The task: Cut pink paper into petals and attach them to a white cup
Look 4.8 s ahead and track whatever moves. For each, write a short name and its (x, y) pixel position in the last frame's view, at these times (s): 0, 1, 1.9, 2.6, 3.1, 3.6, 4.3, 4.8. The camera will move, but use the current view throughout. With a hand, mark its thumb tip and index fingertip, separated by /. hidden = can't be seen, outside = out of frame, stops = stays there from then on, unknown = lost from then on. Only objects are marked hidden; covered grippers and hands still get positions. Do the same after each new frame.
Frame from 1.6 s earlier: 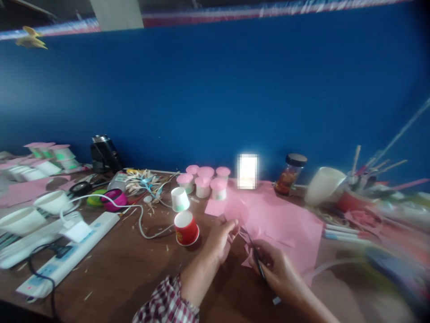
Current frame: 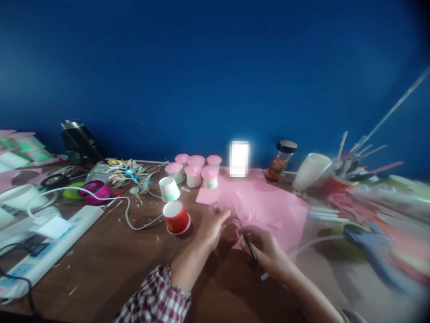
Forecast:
dark-handled scissors: (247, 240) (247, 240) (249, 242) (260, 204) (258, 199) (256, 204) (254, 198) (254, 198)
pink paper circle: (228, 201) (228, 200) (224, 200) (219, 200) (220, 201) (224, 201) (236, 207) (235, 208)
left hand: (234, 209)/(232, 207) (234, 208)/(232, 203) (229, 204)/(225, 201) (224, 205)/(221, 202) (225, 206)/(221, 202) (230, 209)/(227, 204) (242, 216)/(239, 206) (243, 216)/(240, 211)
right hand: (238, 240)/(237, 234) (238, 240)/(236, 234) (244, 245)/(243, 233) (261, 213)/(265, 211) (260, 206)/(263, 203) (256, 207)/(256, 201) (245, 213)/(246, 205) (242, 214)/(247, 214)

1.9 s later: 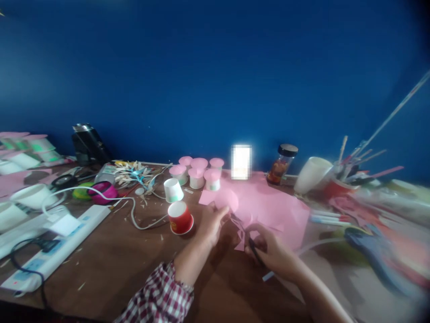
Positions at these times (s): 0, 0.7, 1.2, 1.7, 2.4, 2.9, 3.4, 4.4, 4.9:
dark-handled scissors: (251, 243) (262, 206) (260, 202) (258, 206) (256, 201) stops
pink paper circle: (226, 201) (221, 202) (222, 203) (226, 203) (238, 208) (238, 210) (240, 209) (225, 207) (219, 206)
left hand: (232, 205)/(227, 202) (227, 206)/(224, 203) (228, 208)/(224, 204) (233, 210)/(229, 206) (245, 217)/(241, 207) (245, 217)/(243, 212) (242, 213)/(241, 213) unknown
right hand: (246, 245)/(245, 234) (263, 215)/(267, 213) (262, 208)/(264, 205) (258, 209)/(258, 203) (247, 214)/(249, 206) (245, 215)/(249, 215) (244, 215)/(248, 217) (236, 197)/(238, 186) (210, 181)/(211, 167)

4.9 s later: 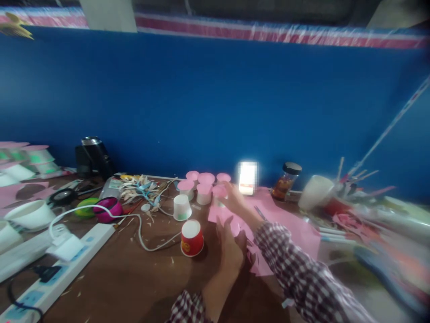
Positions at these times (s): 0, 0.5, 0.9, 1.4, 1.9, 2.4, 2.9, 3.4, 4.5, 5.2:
pink paper circle: (224, 177) (224, 177) (224, 177) (223, 176) (222, 176) (226, 174) (256, 216) (251, 217) (247, 217) (247, 217)
white paper cup with green print: (224, 183) (224, 183) (224, 183) (221, 183) (220, 183) (222, 181) (247, 227) (242, 248) (256, 268) (256, 268)
left hand: (242, 233)/(234, 218) (240, 233)/(236, 220) (239, 233)/(236, 219) (241, 236)/(240, 221) (243, 238)/(241, 222) (243, 236)/(240, 220) (252, 232)/(238, 213) (242, 254)/(229, 233) (236, 260)/(230, 238) (242, 281)/(241, 257)
right hand: (220, 197)/(220, 182) (220, 198)/(222, 185) (222, 194)/(224, 189) (223, 181)/(223, 176) (220, 179)/(222, 175) (224, 178)/(225, 169) (250, 224)/(251, 210) (252, 222)/(248, 207) (314, 212)/(313, 208) (280, 312)/(268, 315)

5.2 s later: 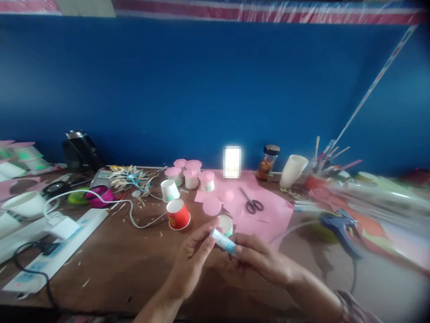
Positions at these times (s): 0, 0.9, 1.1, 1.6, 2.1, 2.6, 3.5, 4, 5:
white and blue glue stick: (224, 241) (221, 255) (183, 246) (221, 263) (247, 225) (230, 217) (226, 218) (224, 217) (260, 202)
left hand: (211, 237)/(214, 221) (209, 265)/(215, 248) (184, 257)/(189, 241) (220, 267)/(222, 257) (224, 247)/(211, 215) (226, 239)/(224, 217) (224, 240)/(223, 218) (225, 241)/(224, 220) (224, 240)/(220, 219)
right hand: (233, 250)/(227, 257) (254, 236)/(250, 242) (266, 220)/(263, 216) (246, 244)/(242, 238) (243, 234)/(242, 230) (228, 222)/(227, 217) (226, 223)/(224, 221) (226, 222)/(225, 221) (257, 203)/(261, 202)

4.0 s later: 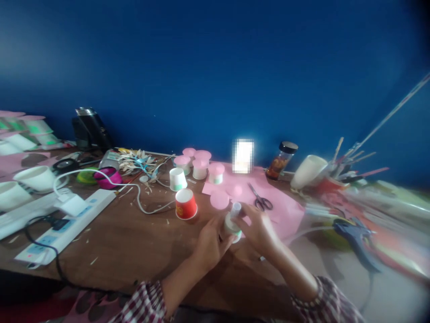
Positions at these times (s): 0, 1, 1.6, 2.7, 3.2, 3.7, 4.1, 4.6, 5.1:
pink paper circle: (238, 191) (238, 191) (238, 191) (240, 219) (237, 226) (237, 227) (235, 227) stops
white paper cup with green print: (232, 228) (233, 228) (233, 232) (233, 236) (232, 239) stops
white and blue glue stick: (235, 213) (272, 201) (265, 193) (277, 204) stops
left hand: (234, 236)/(234, 215) (233, 235)/(230, 214) (232, 242)/(230, 218) (234, 241)/(229, 219) (236, 241)/(223, 208) (232, 241)/(232, 212) (231, 240)/(232, 213) (232, 241)/(232, 213) (233, 240)/(218, 207)
right hand: (237, 218)/(235, 216) (271, 201)/(274, 201) (261, 193)/(261, 190) (245, 230)/(236, 199) (238, 237)/(232, 214) (238, 242)/(234, 213) (243, 247)/(237, 227) (240, 247)/(231, 223) (247, 218)/(244, 214)

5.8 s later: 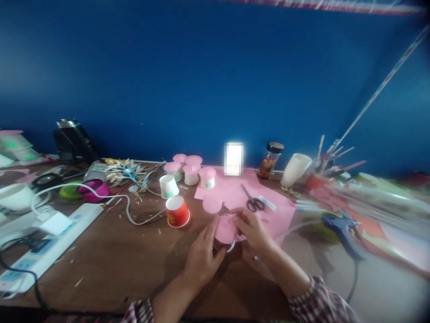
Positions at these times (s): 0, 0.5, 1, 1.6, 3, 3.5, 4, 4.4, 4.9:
pink paper circle: (226, 229) (225, 229) (233, 203) (238, 208) (234, 231) (232, 209) (231, 195) (229, 191) (231, 194)
white paper cup with green print: (226, 244) (225, 244) (228, 238) (228, 241) (228, 241) (224, 240) (227, 232) (239, 218) (231, 222)
left hand: (222, 244)/(219, 216) (225, 244)/(218, 216) (226, 248)/(218, 217) (225, 223)/(216, 203) (232, 236)/(237, 221) (235, 252)/(220, 216) (233, 253)/(225, 219) (246, 230)/(230, 205) (237, 232)/(223, 207)
right hand: (232, 216)/(230, 215) (236, 226)/(229, 221) (238, 206)/(239, 215) (241, 211)/(241, 219) (243, 233)/(240, 227) unknown

